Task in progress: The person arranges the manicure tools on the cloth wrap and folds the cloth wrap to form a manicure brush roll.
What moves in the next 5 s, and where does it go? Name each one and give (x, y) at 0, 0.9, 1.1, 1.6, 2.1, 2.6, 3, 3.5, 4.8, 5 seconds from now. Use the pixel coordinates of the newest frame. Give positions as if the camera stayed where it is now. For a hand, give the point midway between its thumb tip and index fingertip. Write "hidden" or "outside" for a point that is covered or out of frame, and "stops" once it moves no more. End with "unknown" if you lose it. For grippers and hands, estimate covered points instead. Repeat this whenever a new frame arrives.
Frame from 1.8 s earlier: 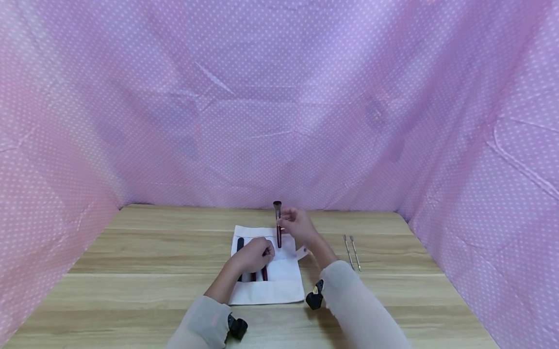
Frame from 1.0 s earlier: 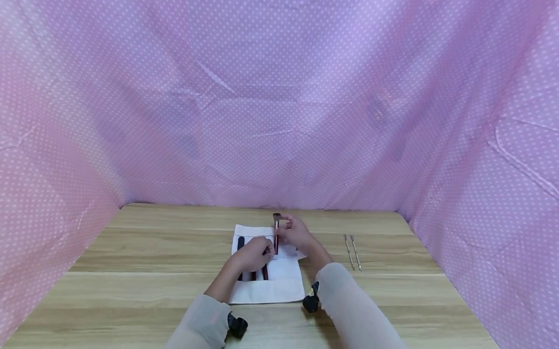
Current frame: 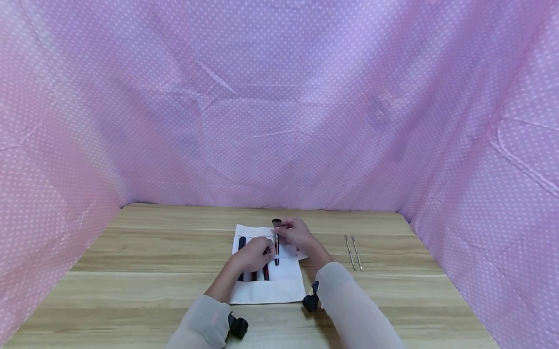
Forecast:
red-handled brush: (277, 242) (277, 253) (277, 256) (277, 260) (276, 261) (276, 267) stops
left hand: (270, 258) (271, 257) (271, 257) (271, 257) (271, 258) (273, 258) (280, 257) (283, 260) stops
right hand: (273, 231) (273, 239) (274, 241) (276, 249) (280, 246) (299, 236) (328, 235) (352, 240) stops

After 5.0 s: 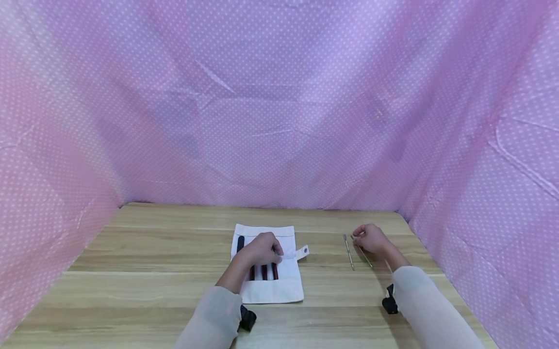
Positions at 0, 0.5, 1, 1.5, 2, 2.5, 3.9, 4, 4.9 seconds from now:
thin metal cuticle pusher: (362, 252) (357, 238) (331, 223) (301, 218) (287, 229) (283, 237) (283, 251) (283, 255) (284, 262)
right hand: (353, 241) (354, 225) (330, 211) (301, 206) (287, 216) (282, 222) (282, 236) (282, 237) (284, 247)

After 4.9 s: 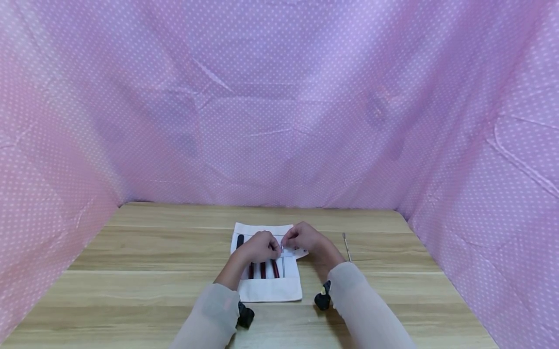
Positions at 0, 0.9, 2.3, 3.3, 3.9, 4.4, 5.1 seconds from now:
thin metal manicure tool: (348, 249) (348, 249) (352, 250) (341, 237) (305, 222) (292, 229) (291, 235)
right hand: (283, 246) (323, 229) (344, 240) (334, 225) (302, 210) (292, 214) (291, 220)

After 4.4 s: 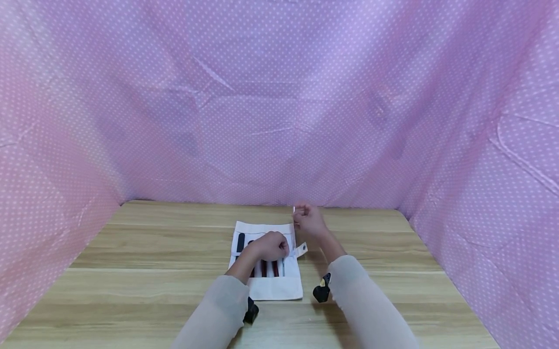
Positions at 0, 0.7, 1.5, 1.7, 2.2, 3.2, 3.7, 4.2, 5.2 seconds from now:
thin metal manicure tool: (293, 229) (292, 235) (291, 241) (291, 244) (293, 251) (293, 259) (293, 261) (287, 249) (287, 249)
left hand: (282, 257) (283, 258) (283, 257) (282, 257) (283, 257) (283, 257) (283, 257) (282, 253) (269, 243)
right hand: (292, 213) (292, 219) (290, 228) (289, 230) (290, 236) (291, 246) (291, 248) (293, 242) (272, 276)

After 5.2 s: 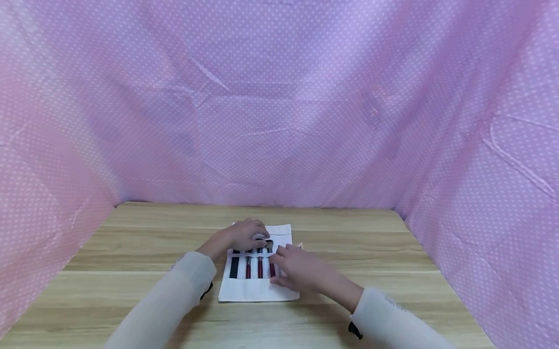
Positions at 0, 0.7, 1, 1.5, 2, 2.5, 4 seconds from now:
white cloth tool wrap: (260, 263) (259, 269) (260, 268) (260, 267) (264, 270) (268, 271) (274, 268)
left hand: (266, 243) (256, 248) (255, 249) (253, 256) (250, 264) (250, 272) (260, 279)
right hand: (268, 275) (281, 291) (279, 288) (267, 294) (282, 287) (265, 294) (287, 289)

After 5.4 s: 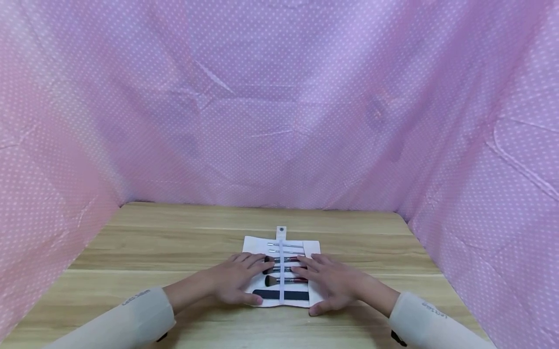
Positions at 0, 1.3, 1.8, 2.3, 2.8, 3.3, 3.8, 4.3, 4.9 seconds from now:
white cloth tool wrap: (281, 270) (281, 261) (281, 258) (281, 257) (281, 258) (281, 258) (280, 255) (280, 247) (281, 246)
left hand: (267, 283) (243, 275) (244, 262) (243, 263) (241, 263) (256, 266) (255, 267) (255, 242) (253, 237)
right hand: (297, 293) (306, 277) (304, 257) (303, 258) (306, 260) (302, 269) (305, 267) (304, 243) (302, 241)

